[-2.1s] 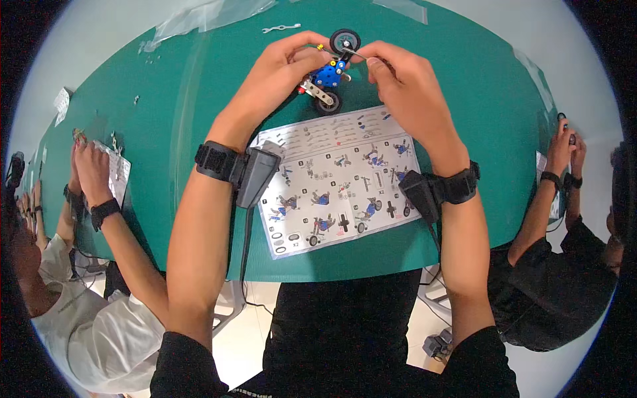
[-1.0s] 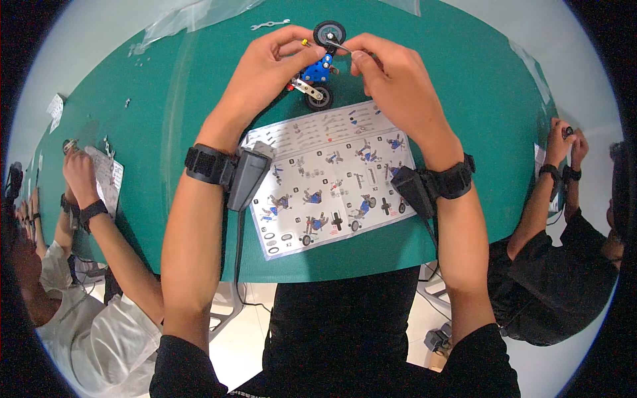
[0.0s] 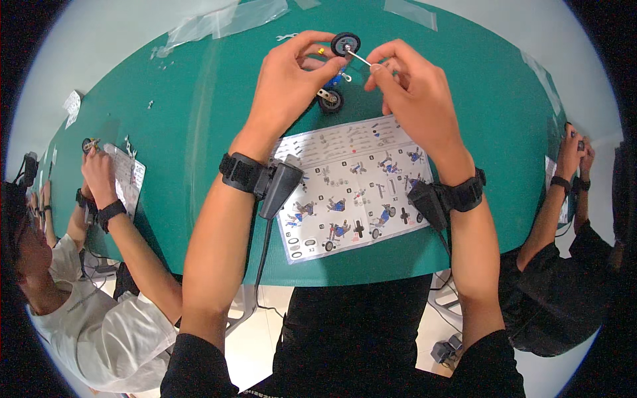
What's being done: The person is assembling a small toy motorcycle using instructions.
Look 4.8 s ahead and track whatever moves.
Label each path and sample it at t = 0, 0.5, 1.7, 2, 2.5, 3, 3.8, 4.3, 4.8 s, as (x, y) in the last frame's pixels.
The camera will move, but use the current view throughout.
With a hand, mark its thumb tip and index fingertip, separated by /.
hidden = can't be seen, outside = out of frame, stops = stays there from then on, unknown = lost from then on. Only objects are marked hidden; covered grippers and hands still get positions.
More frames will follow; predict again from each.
blue toy motorcycle: (335, 78) (326, 68) (328, 78) (330, 79) (332, 79) (332, 83) (338, 83) (341, 82) (346, 85)
left hand: (343, 61)/(335, 42) (337, 60)/(333, 36) (337, 65)/(334, 42) (337, 62)/(331, 40) (332, 52)/(333, 42) (334, 48)/(339, 46) stops

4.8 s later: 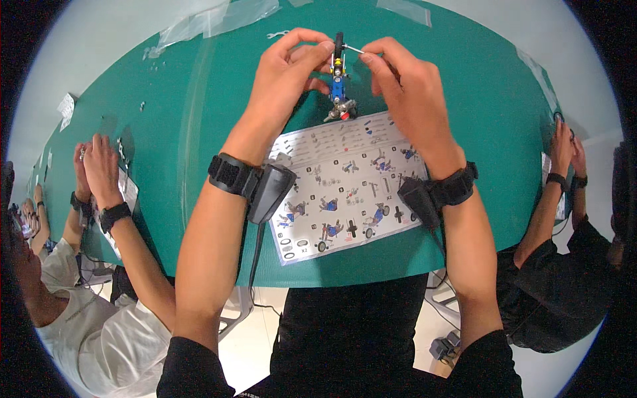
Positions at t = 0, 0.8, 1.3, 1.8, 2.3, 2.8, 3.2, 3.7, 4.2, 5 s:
blue toy motorcycle: (338, 83) (338, 87) (337, 89) (331, 87) (341, 71) (336, 75) (342, 61) (343, 58) (352, 66) (347, 69)
small metal screwdriver: (358, 51) (361, 55) (362, 59) (364, 60) (373, 48) (366, 50) (375, 54) (375, 44) (376, 45) (373, 49)
left hand: (329, 44)/(333, 45) (340, 52)/(335, 58) (340, 53)/(337, 56) (338, 52)/(338, 51) (344, 50)/(350, 44) (343, 50)/(346, 53) (360, 62)/(354, 31) (360, 70)/(354, 30) (361, 76)/(352, 31) (357, 77)/(350, 35)
right hand: (367, 58)/(369, 60) (371, 55)/(361, 68) (372, 58)/(355, 74) (381, 62)/(361, 74) (381, 47)/(364, 58) (372, 53)/(358, 58) (378, 48)/(369, 56) (381, 39)/(368, 59) (388, 34)/(384, 70) (376, 55)/(375, 56)

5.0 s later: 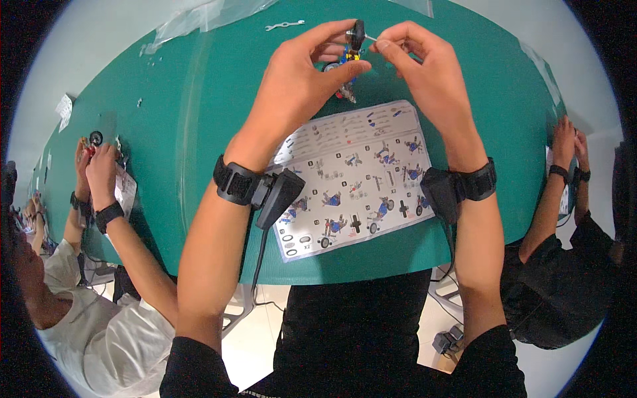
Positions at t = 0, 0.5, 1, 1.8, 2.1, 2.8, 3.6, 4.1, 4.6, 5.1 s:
blue toy motorcycle: (348, 60) (349, 62) (354, 68) (340, 64) (342, 65) (336, 66) stops
small metal screwdriver: (374, 40) (374, 40) (374, 42) (364, 47) (367, 48) (362, 45) (358, 52) (354, 49) (357, 49) (359, 46)
left hand: (358, 68)/(351, 25) (361, 72)/(355, 31) (352, 46)/(349, 40) (341, 43)/(338, 35) (344, 42)/(336, 40) (328, 37)/(325, 58) (327, 36)/(321, 58) (327, 35)/(326, 49) (330, 35)/(329, 54) (330, 42)/(330, 38)
right hand: (378, 45)/(377, 47) (385, 41)/(389, 41) (384, 46)/(384, 50) (373, 43)/(375, 70) (375, 42)/(376, 66) (371, 42)/(366, 66) (365, 46)/(365, 74) (366, 43)/(364, 70) stops

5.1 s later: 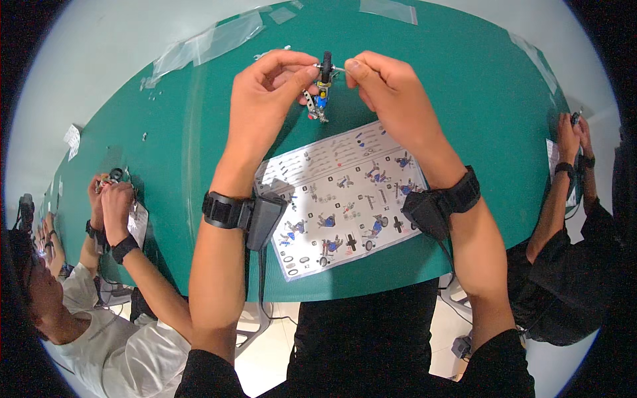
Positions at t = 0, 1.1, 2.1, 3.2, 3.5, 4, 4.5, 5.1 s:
blue toy motorcycle: (321, 92) (323, 91) (324, 91) (319, 92) (321, 79) (315, 69) (317, 74) (339, 63)
small metal screwdriver: (341, 69) (342, 69) (344, 69) (349, 75) (353, 66) (339, 72) (338, 70) (360, 54)
left hand: (313, 69)/(313, 64) (318, 65)/(314, 45) (313, 63)/(315, 67) (321, 71)/(319, 65) (343, 84)/(333, 55) (327, 77)/(321, 52) (326, 76)/(322, 52) (146, 149)/(135, 142)
right hand: (350, 63)/(352, 87) (349, 66)/(354, 88) (351, 64)/(357, 88) (353, 65)/(356, 93) (358, 58)/(356, 86) (337, 74)/(338, 91) (346, 72)/(341, 93) (368, 56)/(356, 71)

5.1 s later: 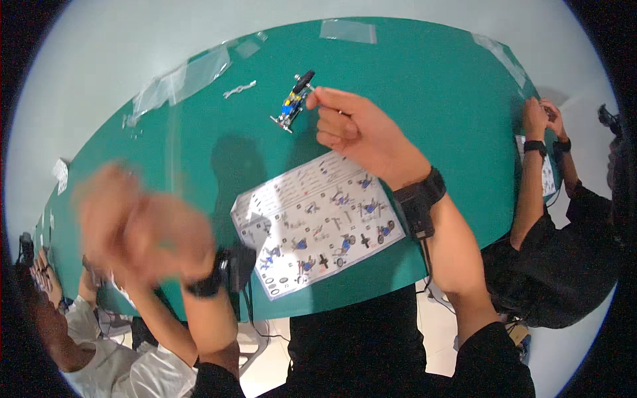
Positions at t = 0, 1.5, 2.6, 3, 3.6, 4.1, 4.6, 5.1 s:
blue toy motorcycle: (294, 100) (277, 113) (283, 109) (277, 114) (288, 112) (278, 107) (283, 109) (284, 111)
small metal screwdriver: (313, 89) hidden hidden hidden hidden (292, 118) (290, 133) (282, 127)
left hand: (137, 204)/(126, 198) (65, 257)/(61, 248) (141, 292)/(126, 276) (119, 390)/(93, 362) (291, 119)/(277, 98) (278, 127)/(272, 96) (275, 137)/(272, 103) (272, 139)/(268, 105)
right hand: (320, 89)/(310, 106) (304, 136)/(312, 127) (310, 131)/(313, 118) (304, 128)/(314, 116) (310, 131)/(313, 123) (301, 129)/(296, 115) (291, 142)/(290, 149) (294, 122)/(286, 139)

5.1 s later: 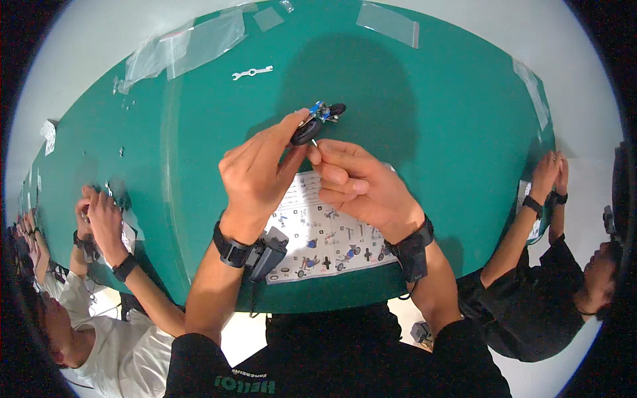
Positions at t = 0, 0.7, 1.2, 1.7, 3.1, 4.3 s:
blue toy motorcycle: (317, 118) (318, 127) (314, 128) (312, 130) (316, 127) (320, 131)
small metal screwdriver: (316, 144) (336, 129) (341, 131) hidden hidden hidden
left hand: (297, 143)/(303, 112) (289, 137)/(301, 113) (290, 139)/(296, 112) (294, 141)/(298, 115) (290, 136)/(295, 112) (287, 126)/(289, 114)
right hand: (329, 141)/(318, 160) (323, 141)/(325, 116) (321, 140)/(321, 117) stops

